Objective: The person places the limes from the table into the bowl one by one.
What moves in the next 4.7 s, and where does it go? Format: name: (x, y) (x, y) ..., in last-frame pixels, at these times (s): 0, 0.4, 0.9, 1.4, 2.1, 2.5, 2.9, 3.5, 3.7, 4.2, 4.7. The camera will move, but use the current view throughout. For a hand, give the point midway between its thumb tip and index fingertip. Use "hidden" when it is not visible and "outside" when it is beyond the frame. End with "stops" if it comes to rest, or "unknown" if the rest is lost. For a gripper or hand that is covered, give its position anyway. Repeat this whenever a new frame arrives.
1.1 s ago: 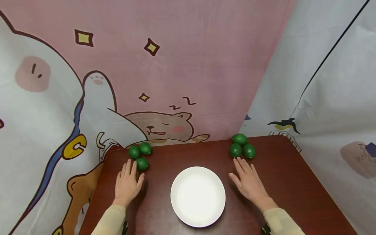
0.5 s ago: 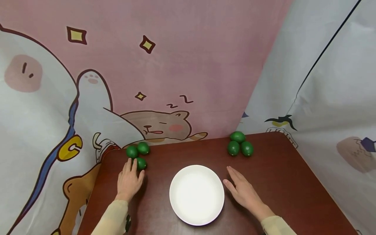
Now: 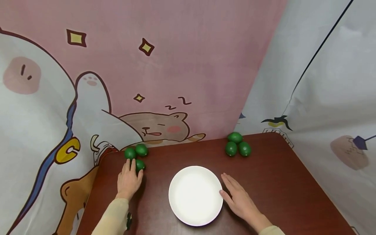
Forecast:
green lime: (139, 166) (139, 166) (139, 166) (140, 167) (141, 167) (141, 169) (141, 170) (144, 171) (146, 171) (149, 170) (152, 171)
left hand: (141, 165) (142, 166) (144, 166) (145, 167) (146, 166) (146, 168) (146, 170) (149, 169) (151, 169) (155, 169) (157, 170)

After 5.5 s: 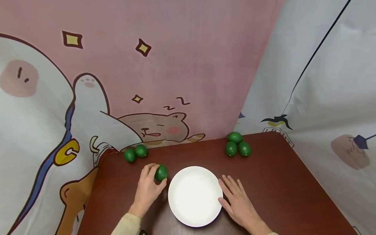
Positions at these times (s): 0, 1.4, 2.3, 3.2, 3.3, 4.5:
green lime: (160, 173) (175, 183) (180, 188) (183, 192) (183, 192) (186, 195)
left hand: (167, 174) (182, 185) (187, 191) (190, 194) stops

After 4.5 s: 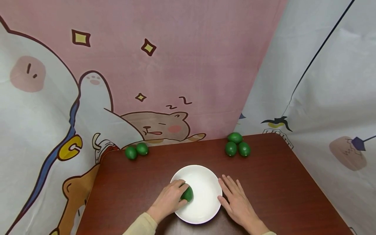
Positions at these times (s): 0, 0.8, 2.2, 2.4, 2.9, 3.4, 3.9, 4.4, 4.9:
left hand: (190, 195) (189, 190) (167, 177) (164, 177) (157, 173) (153, 169) (148, 165) (144, 161) (140, 157)

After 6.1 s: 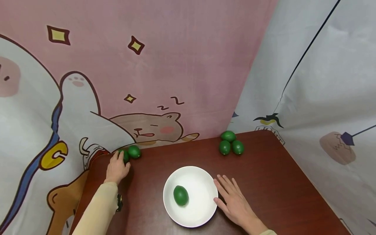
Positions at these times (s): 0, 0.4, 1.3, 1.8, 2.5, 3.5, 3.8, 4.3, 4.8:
green lime: (123, 156) (122, 156) (124, 156) (125, 161) (127, 165) (128, 169) (128, 170) (129, 172) (132, 174)
left hand: (128, 157) (128, 156) (127, 157) (129, 161) (130, 164) (132, 168) (132, 169) (134, 170) (136, 173)

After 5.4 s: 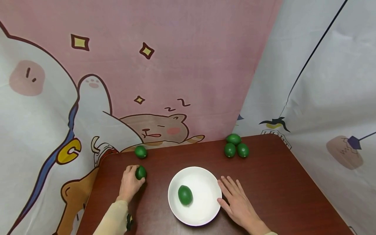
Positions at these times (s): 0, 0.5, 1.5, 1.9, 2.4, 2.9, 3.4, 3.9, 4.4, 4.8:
green lime: (140, 173) (143, 172) (154, 167) (161, 166) (171, 169) (179, 174) (184, 177) (188, 178) stops
left hand: (145, 172) (148, 171) (160, 168) (167, 168) (177, 171) (185, 176) (190, 179) (194, 180) stops

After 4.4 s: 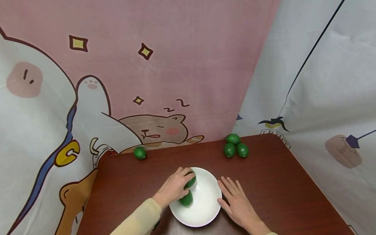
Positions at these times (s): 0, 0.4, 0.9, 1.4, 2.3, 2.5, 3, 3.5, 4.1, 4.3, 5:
green lime: (189, 180) (189, 180) (190, 182) (190, 184) (190, 187) stops
left hand: (196, 181) (196, 181) (195, 184) (194, 187) (193, 185) (192, 184) (184, 178) (175, 170) (165, 164) (164, 163) (155, 160)

